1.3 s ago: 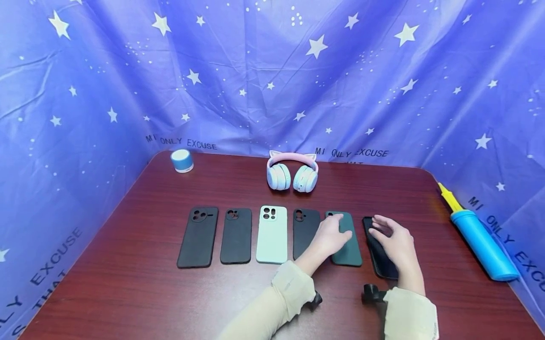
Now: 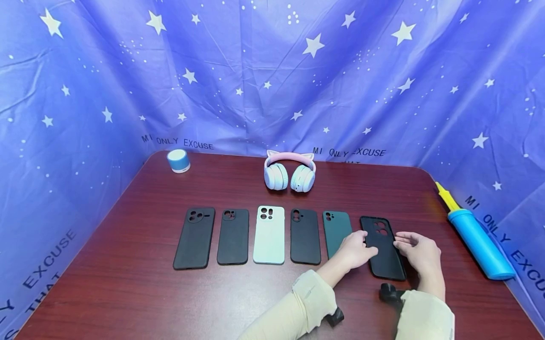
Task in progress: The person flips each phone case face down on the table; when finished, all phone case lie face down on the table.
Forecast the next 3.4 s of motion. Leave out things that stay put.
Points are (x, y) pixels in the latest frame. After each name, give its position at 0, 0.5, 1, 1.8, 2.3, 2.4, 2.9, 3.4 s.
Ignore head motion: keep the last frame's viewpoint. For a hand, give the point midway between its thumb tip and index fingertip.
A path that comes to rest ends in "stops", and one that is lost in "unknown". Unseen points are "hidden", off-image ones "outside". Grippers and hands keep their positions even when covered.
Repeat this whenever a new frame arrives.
black phone case: (382, 247) (382, 245) (379, 242) stops
left hand: (379, 242) (379, 239) (375, 234) (380, 232) (381, 231) (381, 232) (377, 239) (377, 238)
right hand: (402, 241) (398, 237) (392, 229) (385, 225) (383, 225) (385, 225) (394, 227) (399, 231)

